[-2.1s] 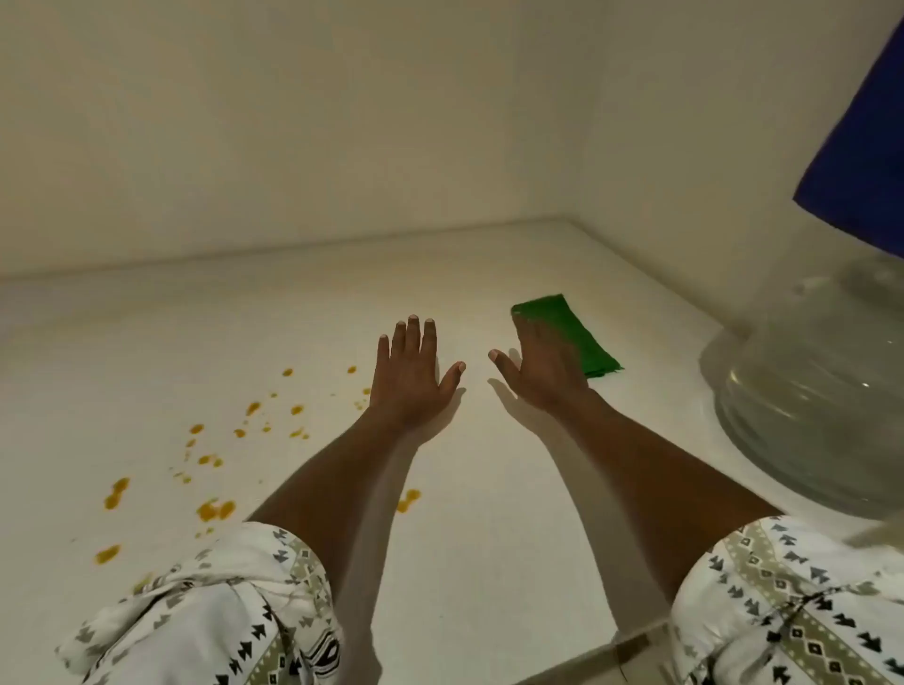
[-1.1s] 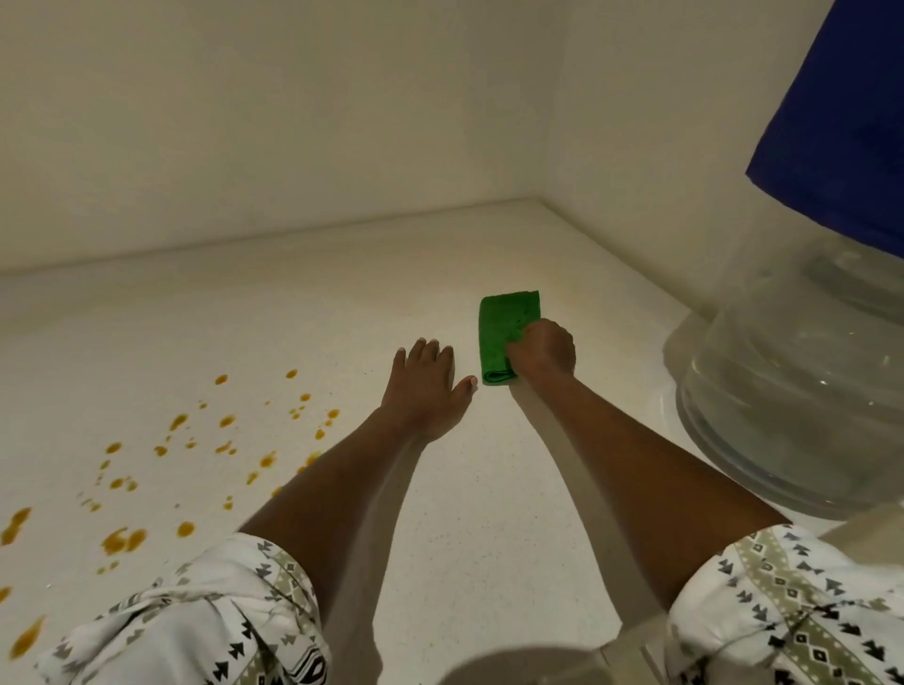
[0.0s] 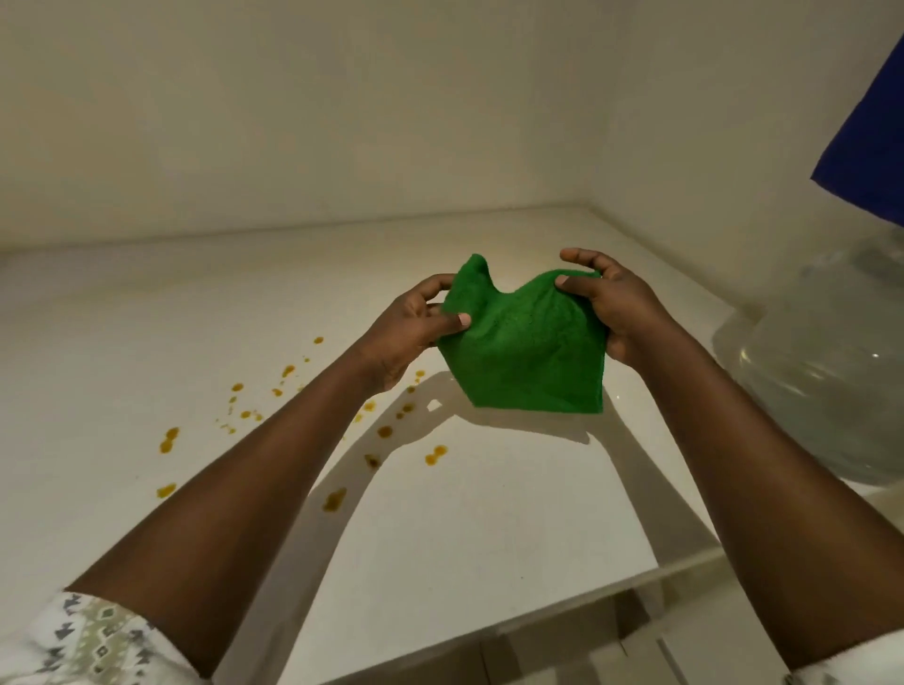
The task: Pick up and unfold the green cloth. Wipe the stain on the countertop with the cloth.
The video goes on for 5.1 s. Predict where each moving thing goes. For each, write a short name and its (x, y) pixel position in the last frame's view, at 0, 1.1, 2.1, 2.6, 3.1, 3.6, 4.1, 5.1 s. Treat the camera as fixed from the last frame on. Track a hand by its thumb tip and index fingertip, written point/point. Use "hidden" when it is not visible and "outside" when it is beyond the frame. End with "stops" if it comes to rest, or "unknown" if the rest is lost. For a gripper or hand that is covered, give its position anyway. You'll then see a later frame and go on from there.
green cloth: (525, 342) (532, 436) (589, 474) (484, 441) (509, 411) (468, 493) (373, 507) (488, 456)
left hand: (466, 319)/(474, 289) (550, 355)/(529, 333) (415, 466)/(383, 446) (193, 566)/(164, 559) (168, 580)/(154, 577) (164, 583)/(152, 577) (167, 584)/(151, 575) (153, 579)/(144, 561)
right hand: (556, 283)/(558, 255) (574, 343)/(547, 330) (493, 453)/(524, 391) (391, 437)/(419, 392) (448, 399)/(458, 368) (396, 513)/(381, 462) (281, 537)/(291, 470) (420, 466)/(407, 423)

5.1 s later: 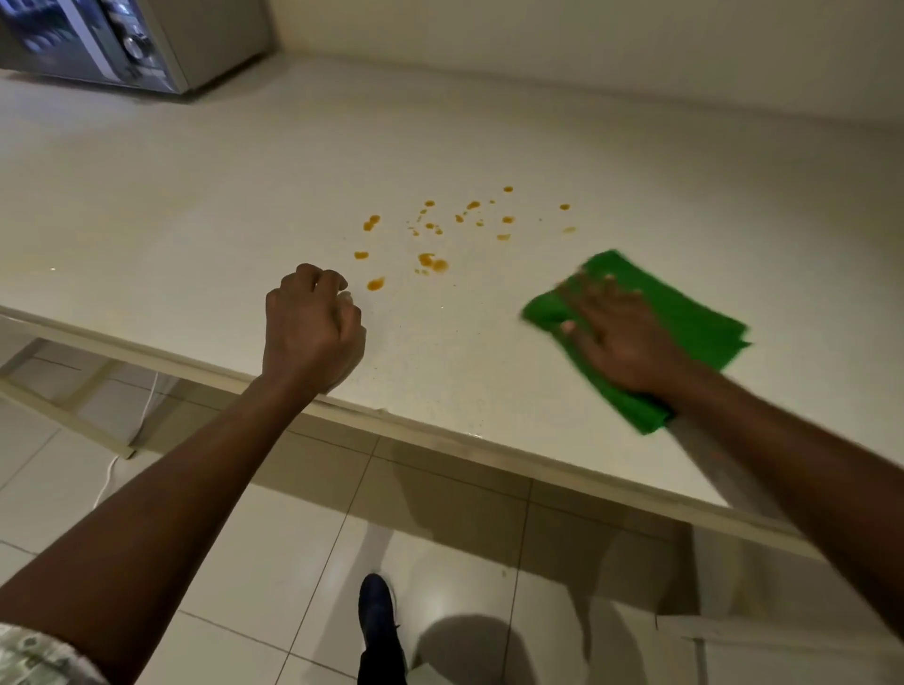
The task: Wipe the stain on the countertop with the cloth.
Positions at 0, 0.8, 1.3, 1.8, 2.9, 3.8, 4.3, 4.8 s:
green cloth: (636, 336) (474, 351) (522, 353) (454, 347) (379, 250) (459, 320) (531, 312) (575, 202)
left hand: (342, 300)/(338, 290) (305, 270)/(307, 268) (320, 280)/(309, 283) (316, 280)/(308, 280) (293, 263)/(287, 249) (306, 271)/(299, 261) (355, 266)/(343, 269) (359, 263)/(348, 266)
right hand: (562, 320)/(564, 284) (402, 328)/(431, 284) (472, 331)/(478, 294) (393, 333)/(411, 292) (321, 249)/(329, 217) (400, 315)/(402, 276) (473, 299)/(485, 263) (529, 181)/(557, 169)

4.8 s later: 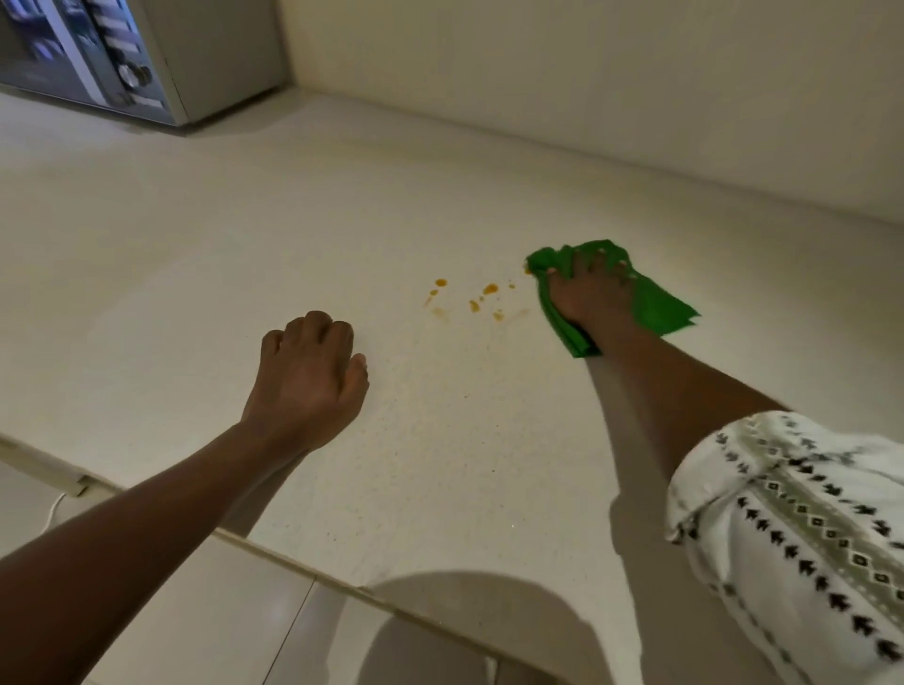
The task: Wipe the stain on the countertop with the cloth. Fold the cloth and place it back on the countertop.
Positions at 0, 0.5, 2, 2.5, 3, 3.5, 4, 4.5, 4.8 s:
green cloth: (605, 294) (594, 287) (560, 251) (403, 312) (636, 439) (278, 396) (499, 560) (464, 667) (441, 633)
left hand: (353, 362)/(340, 359) (352, 363)/(343, 355) (348, 363)/(342, 356) (342, 355)/(339, 336) (324, 352)/(334, 337) (159, 379)/(166, 353) (277, 419)/(289, 386) (392, 578)/(421, 518) (413, 639)/(442, 493)
right hand: (555, 268)/(585, 254) (547, 263)/(574, 244) (515, 231)/(539, 215) (342, 317)/(353, 278) (564, 379)/(618, 360) (212, 367)/(288, 317) (435, 483)/(499, 422) (435, 522)/(527, 484) (483, 666)/(580, 534)

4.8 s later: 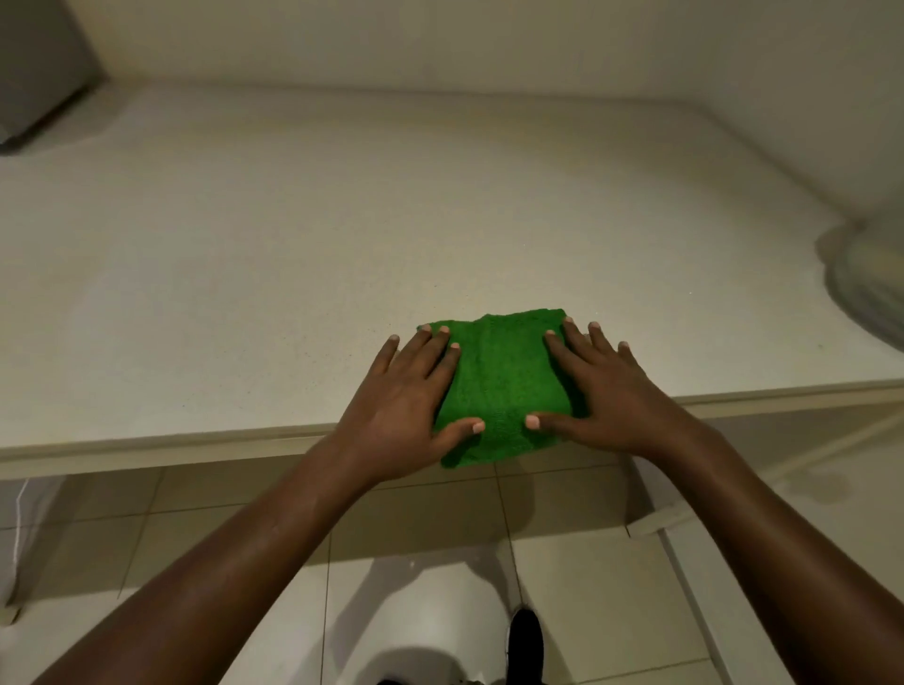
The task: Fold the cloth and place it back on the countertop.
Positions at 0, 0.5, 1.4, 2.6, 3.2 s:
green cloth: (501, 384) (511, 387) (781, 249) (710, 187) (729, 189)
left hand: (480, 416)/(455, 337) (446, 427)/(453, 385) (614, 243)/(653, 240) (683, 206)/(669, 178) (611, 189)/(586, 161)
right hand: (526, 419)/(550, 328) (576, 424)/(571, 392) (777, 257)/(771, 234) (680, 229)/(695, 205) (645, 196)/(660, 173)

